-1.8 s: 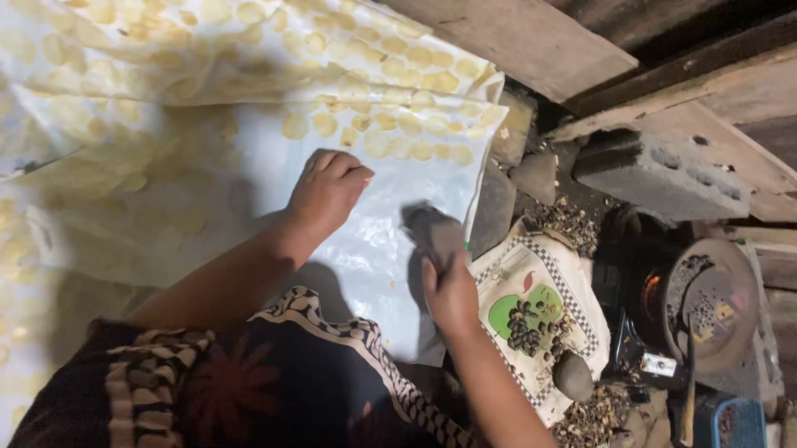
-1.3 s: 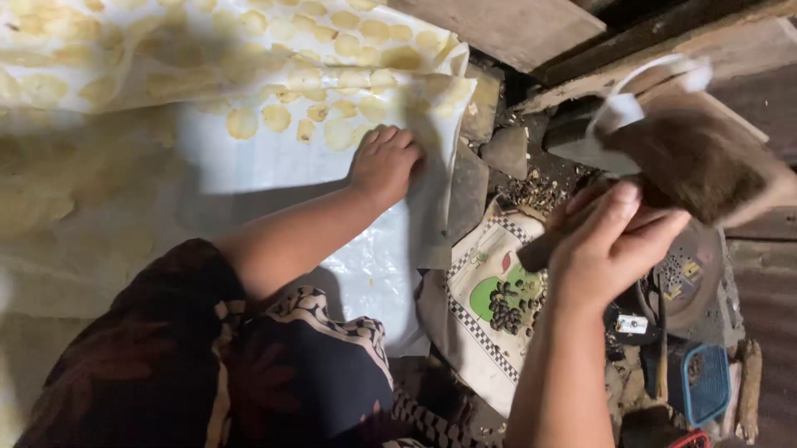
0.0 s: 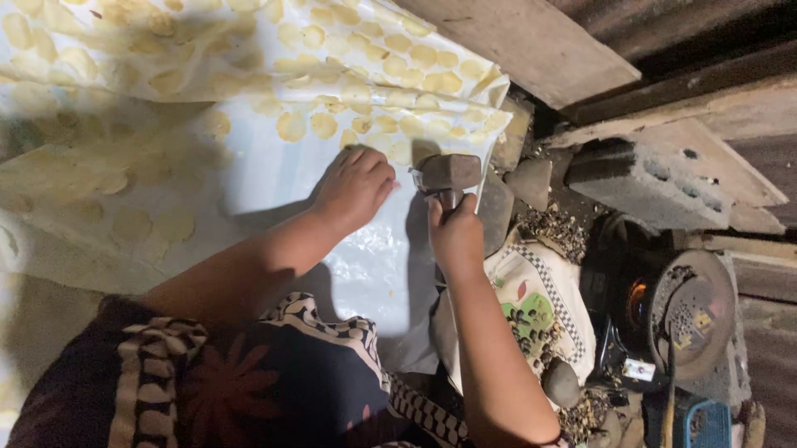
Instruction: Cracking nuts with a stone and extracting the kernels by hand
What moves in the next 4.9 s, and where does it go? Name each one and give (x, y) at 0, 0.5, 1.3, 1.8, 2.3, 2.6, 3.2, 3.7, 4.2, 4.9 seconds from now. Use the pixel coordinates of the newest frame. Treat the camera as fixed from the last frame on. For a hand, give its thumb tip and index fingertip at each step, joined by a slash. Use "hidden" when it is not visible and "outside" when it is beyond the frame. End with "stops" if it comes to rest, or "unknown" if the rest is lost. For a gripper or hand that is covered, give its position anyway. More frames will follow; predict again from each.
metal hammer with brown handle: (448, 187) (453, 194) (603, 177) (454, 166) (448, 170) (434, 186) (433, 185) (427, 189) (427, 189) (445, 183)
handful of pale yellow kernels: (395, 184) (393, 185) hidden hidden (347, 174) (335, 176) (355, 182) (325, 188) (348, 183) (378, 177)
left hand: (394, 184)/(390, 178) (393, 191)/(391, 179) (393, 182)/(386, 171) (356, 184)/(352, 177) (352, 178)/(352, 154) (339, 185)/(336, 169) (354, 190)/(352, 176) (329, 192)/(326, 184) (340, 180)/(338, 178) (379, 176)/(376, 175)
right hand: (434, 205)/(457, 209) (443, 201)/(460, 211) (552, 199)/(526, 224) (443, 179)/(460, 186) (435, 186)/(461, 184) (420, 199)/(450, 197) (417, 197)/(446, 196) (418, 203)/(467, 190) (431, 280)/(399, 290) (443, 190)/(456, 202)

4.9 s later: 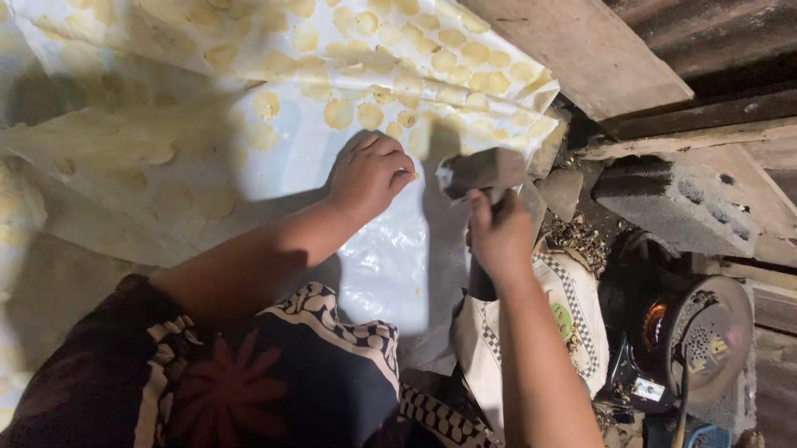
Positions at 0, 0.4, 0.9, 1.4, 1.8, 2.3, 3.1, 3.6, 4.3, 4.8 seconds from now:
metal hammer with brown handle: (484, 187) (445, 185) (438, 181) (436, 172) (512, 155) (437, 152) (400, 152) (396, 147) (382, 158) (429, 228)
handful of pale yellow kernels: (408, 175) (397, 173) (381, 169) (381, 164) hidden hidden hidden (324, 157) hidden hidden
left hand: (409, 175)/(407, 173) (394, 161)/(388, 159) (382, 174)/(380, 168) (380, 166)/(376, 166) (383, 159)/(373, 149) (363, 154)/(360, 150) (348, 172)/(337, 153) (319, 160)/(317, 156) (322, 162)/(326, 159) (353, 170)/(366, 154)
right hand: (475, 193)/(485, 207) (434, 195)/(458, 195) (425, 199)/(454, 198) (428, 186)/(452, 184) (483, 180)/(488, 167) (432, 167)/(462, 164) (397, 171)/(426, 168) (398, 170)/(427, 156) (382, 181)/(412, 171) (414, 242)/(437, 246)

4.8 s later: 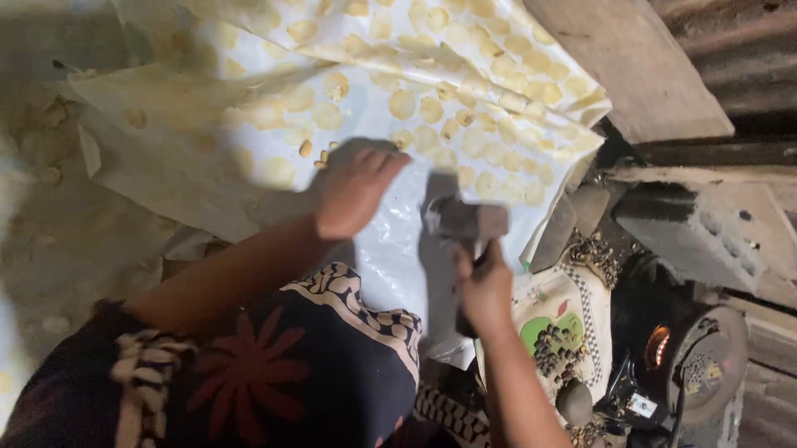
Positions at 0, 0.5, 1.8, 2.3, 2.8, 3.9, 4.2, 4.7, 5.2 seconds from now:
metal hammer with brown handle: (468, 234) (445, 188) (434, 180) (433, 186) (435, 188) (477, 118) (383, 142) (373, 152) (367, 153)
white plastic sheet with flattened yellow chips: (376, 131) (376, 131) (376, 131) (376, 131) (376, 131) (376, 131) (376, 131) (354, 141) (365, 140)
left hand: (393, 170)/(407, 156) (369, 164)/(365, 130) (338, 158)/(341, 139) (360, 163)/(350, 162) (377, 158)/(372, 141) (357, 134)/(364, 97) (310, 169)/(301, 120) (228, 132)/(236, 105) (203, 93)/(198, 82)
right hand: (444, 247)/(464, 254) (429, 209)/(459, 202) (423, 200)/(456, 191) (428, 208)/(450, 200) (434, 210)/(455, 205) (487, 178)/(510, 175) (386, 170)/(415, 169) (384, 174)/(409, 171) (379, 177)/(404, 174)

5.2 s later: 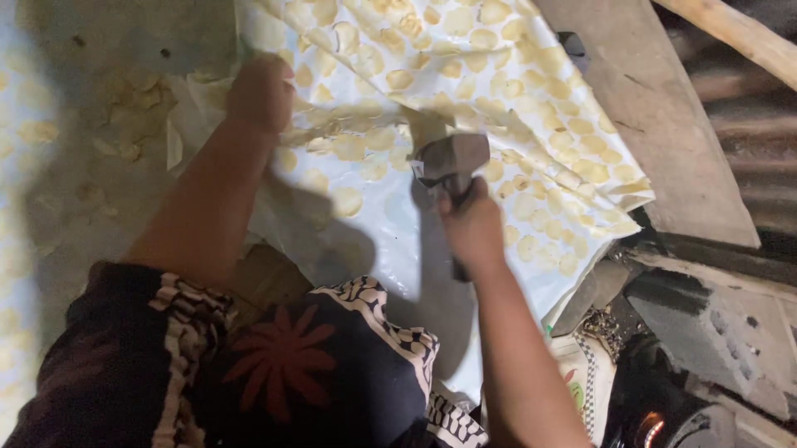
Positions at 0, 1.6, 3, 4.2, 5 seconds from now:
metal hammer with brown handle: (452, 171) (603, 329) stops
white plastic sheet with flattened yellow chips: (423, 156) (678, 417) stops
left hand: (284, 90)/(282, 79) outside (575, 405)/(577, 403) (565, 401)/(578, 397) (548, 416)/(556, 410)
right hand: (444, 194)/(467, 194) outside (584, 431)/(601, 419) (578, 423)/(593, 410) (585, 432)/(602, 423)

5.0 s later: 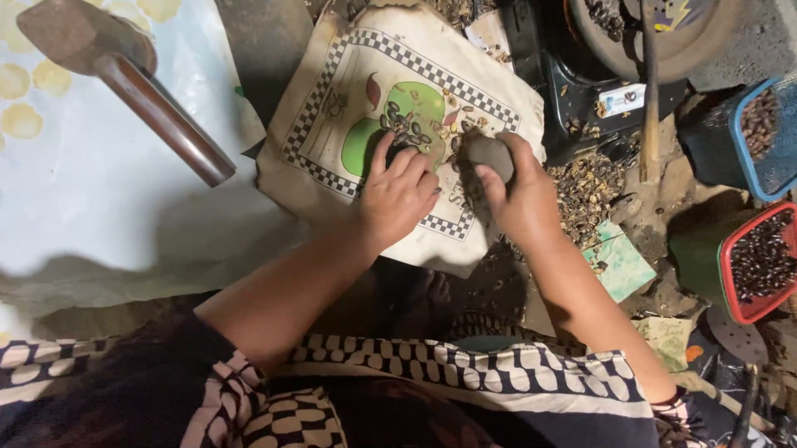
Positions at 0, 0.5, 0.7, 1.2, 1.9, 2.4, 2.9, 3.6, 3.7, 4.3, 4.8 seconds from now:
round grey stone: (489, 158) (478, 181) (461, 194) (457, 207) (480, 185) (471, 199) (546, 194) (557, 167) (556, 166) (530, 162) (491, 126)
left hand: (436, 194)/(428, 184) (431, 202)/(426, 155) (426, 196)/(423, 155) (417, 172)/(416, 159) (442, 192)/(442, 178) (446, 213)/(443, 149) (462, 150)/(449, 149) (450, 185)/(444, 183) (453, 188)/(448, 185) (443, 143)/(456, 107) (436, 189)/(434, 125)
right hand: (478, 174)/(499, 140) (472, 183)/(496, 166) (460, 198)/(484, 177) (458, 210)/(479, 185) (467, 192)/(492, 164) (457, 208)/(482, 192) (513, 194)/(535, 181) (505, 171)/(530, 144) (515, 166)/(539, 148) (503, 177)/(520, 158) (461, 149)/(480, 119)

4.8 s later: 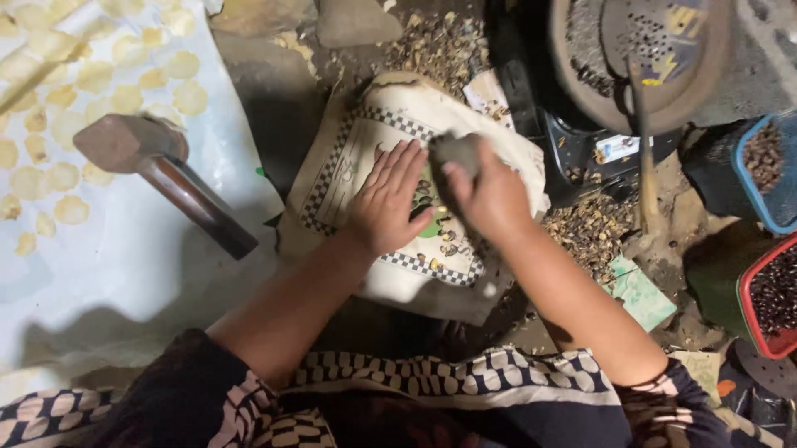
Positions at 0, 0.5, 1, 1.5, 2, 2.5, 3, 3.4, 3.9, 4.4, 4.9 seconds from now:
round grey stone: (457, 157) (506, 191) (524, 250) (524, 250) (524, 250) (524, 250) (524, 250) (524, 250) (524, 250) (524, 250) hidden
handful of pale yellow kernels: hidden hidden hidden hidden hidden hidden (407, 177) (388, 185) (404, 223) (397, 220) (420, 231)
left hand: (432, 208)/(422, 152) (428, 194)/(427, 155) (456, 231)/(452, 232) (456, 232)/(452, 228) (452, 233)/(444, 227) (436, 169)/(431, 169) (423, 156)/(426, 162) (407, 157)/(424, 158) (409, 202)/(418, 209) (405, 188)/(410, 205) (426, 201)/(436, 207)
right hand: (449, 171)/(466, 142) (489, 198)/(513, 172) (485, 196)/(491, 188) (499, 189)/(498, 184) (469, 199)/(471, 187) (472, 163)/(470, 155) (447, 206)/(445, 195) (459, 225)/(451, 218) (439, 231)/(435, 224) (439, 242)/(442, 232) (440, 230)/(445, 201)

